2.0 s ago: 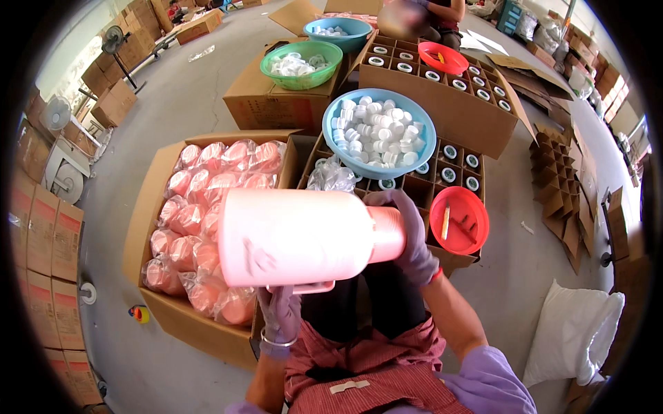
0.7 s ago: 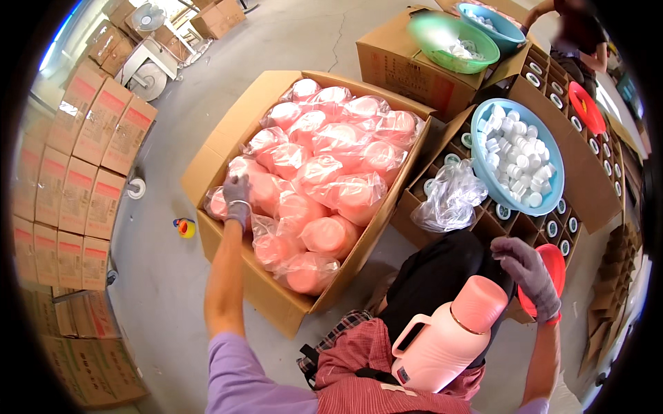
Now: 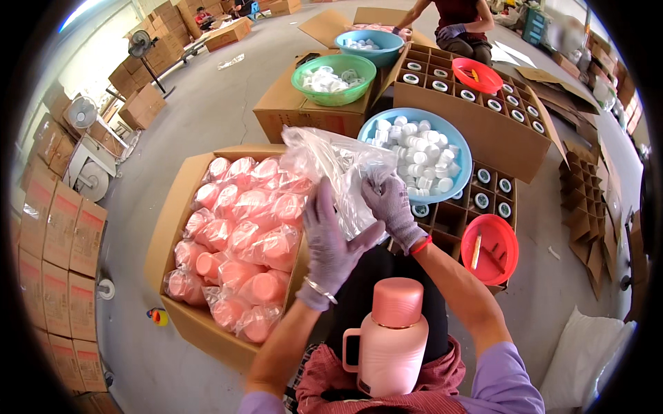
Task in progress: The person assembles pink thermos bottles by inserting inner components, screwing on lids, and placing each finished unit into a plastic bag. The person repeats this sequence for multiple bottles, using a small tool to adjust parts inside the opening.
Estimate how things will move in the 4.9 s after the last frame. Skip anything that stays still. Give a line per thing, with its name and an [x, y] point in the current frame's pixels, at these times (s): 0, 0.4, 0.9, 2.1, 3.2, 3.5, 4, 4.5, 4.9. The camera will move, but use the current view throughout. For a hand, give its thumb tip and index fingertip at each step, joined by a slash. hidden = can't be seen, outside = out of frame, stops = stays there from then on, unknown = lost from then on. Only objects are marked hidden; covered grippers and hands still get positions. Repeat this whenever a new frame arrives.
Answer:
pink thermos with handle: [393, 342] [393, 342] [389, 342] [203, 292] stops
clear plastic bag: [337, 176] [382, 255] [406, 326] [194, 289] [197, 301] stops
pink thermos with handle: [211, 266] [211, 266] [211, 266] [211, 266] [208, 237] [358, 338] [386, 353] [392, 347] [385, 345]
pink thermos cup lid: [207, 263] [207, 263] [207, 263] [207, 263] [181, 198] [340, 293] [383, 309] [408, 214] [416, 165]
left hand: [371, 218]/[325, 177] [352, 293]/[357, 276] [329, 382]/[337, 362] [183, 294]/[183, 290] [170, 239]/[174, 225] [333, 273]/[356, 260] [368, 316]/[351, 276] [387, 323]/[351, 265] [390, 317]/[381, 289]
right hand: [359, 188]/[366, 187] [436, 263]/[442, 258] [427, 393]/[423, 390] [274, 310]/[266, 295] [254, 266]/[245, 198] [326, 330]/[335, 283] [381, 334]/[389, 287] [393, 296]/[381, 274] [413, 169]/[428, 163]

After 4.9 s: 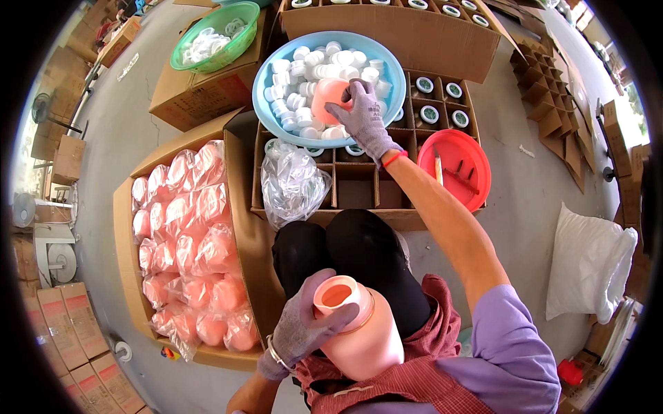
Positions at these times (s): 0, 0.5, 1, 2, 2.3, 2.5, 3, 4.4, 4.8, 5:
pink thermos with handle: [359, 331] [343, 337] [262, 334] [247, 276] [250, 281] [249, 282] [245, 278] [359, 342] [365, 350] [343, 334]
small wooden-handled knife: [438, 169] [438, 169] [430, 165] [354, 310] [348, 333] [340, 349] [339, 358] [453, 193] stops
pink thermos base with black plug: hidden hidden hidden hidden hidden hidden hidden [339, 331] [339, 345] [257, 290]
left hand: [350, 311]/[331, 275] [324, 326]/[310, 291] outside/[216, 335] [325, 306]/[312, 296] [331, 313]/[307, 306] [324, 317]/[292, 312] [315, 301]/[271, 308] [288, 342]/[297, 299] [338, 384]/[344, 336] [267, 329]/[251, 290]
right hand: [328, 109]/[345, 94] [417, 191]/[419, 183] [428, 175]/[437, 167] [371, 318]/[363, 302] [362, 337]/[352, 336] [352, 352]/[339, 357] [331, 346]/[298, 358] [374, 338]/[357, 313] [375, 362]/[339, 294] [322, 365]/[292, 324]

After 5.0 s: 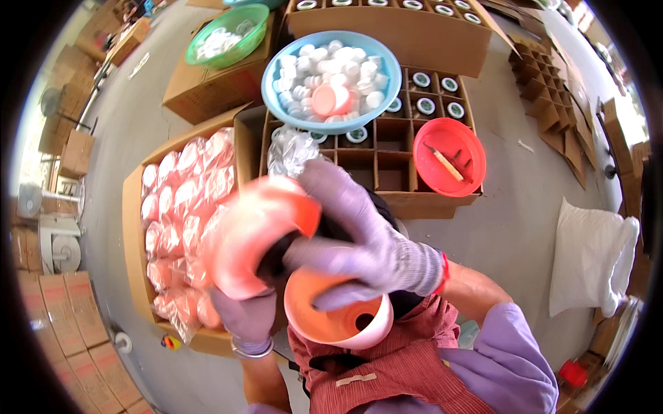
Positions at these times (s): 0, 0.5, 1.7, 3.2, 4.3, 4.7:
pink thermos with handle: [342, 310] [342, 310] [347, 295] [361, 302] [285, 319] [281, 302]
pink thermos base with black plug: [261, 238] [309, 186] [334, 153] stops
red plastic basin: [450, 157] [450, 157] [414, 159] [398, 168] stops
silver glass thermos liner: hidden hidden [466, 142] [314, 192] [297, 305] [324, 288]
left hand: [266, 276]/[255, 244] [325, 243]/[308, 205] [322, 223]/[328, 201] [241, 171]/[283, 151] [270, 301]/[269, 284] [258, 292]/[255, 273]
right hand: [316, 304]/[289, 243] [326, 212]/[332, 147] [389, 200]/[389, 186] [359, 286]/[345, 203] [312, 357]/[272, 293] [319, 329]/[310, 261]

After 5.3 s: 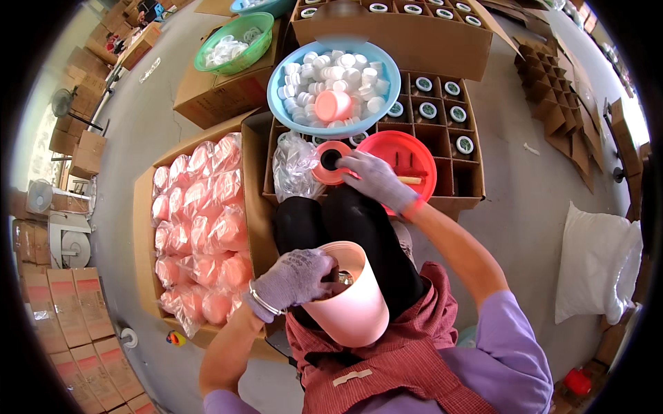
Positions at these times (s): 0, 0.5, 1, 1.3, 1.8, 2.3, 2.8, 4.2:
pink thermos with handle: [347, 298] [343, 293] [343, 293] [343, 293] [343, 293] [343, 293] [346, 294] [382, 264]
pink thermos base with black plug: [333, 161] [320, 162] [325, 174] [304, 180] [288, 169] [298, 150] [331, 258] [444, 249]
left hand: [339, 286]/[329, 273] [274, 194]/[275, 179] [358, 226]/[319, 152] [252, 171]/[309, 154] [260, 189]/[282, 155] [304, 203]/[297, 154] [314, 295]/[322, 256] [345, 282]/[346, 252]
right hand: [344, 175]/[339, 165] [335, 169]/[318, 157] [324, 183]/[314, 139] [339, 184]/[299, 184] [304, 198]/[310, 136] [288, 161]/[287, 131] [350, 206]/[338, 199] [429, 210]/[407, 196]

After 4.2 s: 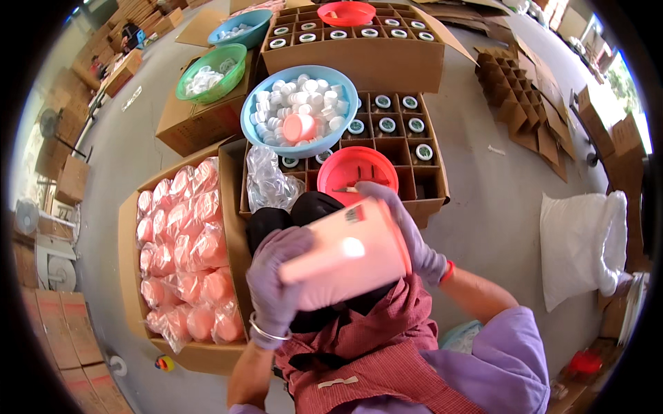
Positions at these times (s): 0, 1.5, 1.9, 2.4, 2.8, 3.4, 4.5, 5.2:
pink thermos with handle: [342, 257] [260, 270] [265, 274] [266, 276] [281, 269] [283, 280] [333, 309] [237, 240]
pink thermos base with black plug: [395, 234] [279, 238] [284, 251] [289, 260] [320, 249] [297, 260] [335, 281] hidden
red-handled pliers: [367, 176] [364, 177] [346, 176] [306, 274] [327, 218] [331, 249] [344, 178] [362, 177]
left hand: [304, 264]/[305, 242] [207, 261]/[215, 250] [231, 254]/[239, 248] [254, 262]/[254, 242] [238, 268]/[240, 259] [253, 274]/[250, 261] [303, 324]/[300, 285] [234, 268]/[240, 256]
right hand: [377, 203]/[358, 196] [369, 185]/[367, 179] [346, 178]/[341, 178] [319, 265]/[305, 257] [322, 233]/[328, 240] [333, 247]/[319, 243] [342, 190]/[344, 183] [332, 123]/[338, 111]

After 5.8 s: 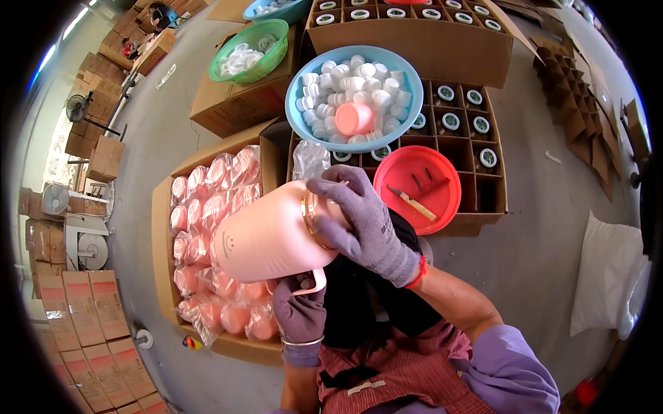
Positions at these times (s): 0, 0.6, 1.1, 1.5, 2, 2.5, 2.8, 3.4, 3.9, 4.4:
pink thermos with handle: [278, 234] [264, 218] [328, 287] [380, 328] [372, 331] stops
pink thermos cup lid: [354, 119] [334, 113] [341, 193] [364, 285] [351, 286] stops
white plastic stopper: [356, 135] [297, 172] hidden hidden hidden hidden hidden hidden hidden hidden
clear plastic bag: [189, 308] [189, 308] [189, 308] [189, 308] [189, 308] [186, 313] [138, 291] [191, 205] [260, 214] [321, 262]
left hand: [282, 283]/[279, 263] [262, 258]/[269, 242] [289, 289]/[284, 271] [297, 316]/[289, 296] [210, 264]/[204, 264] [188, 317]/[186, 316] [134, 306]/[135, 287] [224, 219]/[185, 207] [265, 237]/[271, 224] [305, 328]/[314, 318]
right hand: [319, 225]/[317, 179] [330, 130]/[324, 100] [336, 178]/[313, 193] [354, 288]/[335, 268] [371, 219]/[355, 214] [356, 220]/[343, 216] [312, 225]/[298, 211] [258, 171]/[266, 177] [311, 177]/[310, 158] [409, 279]/[412, 272]

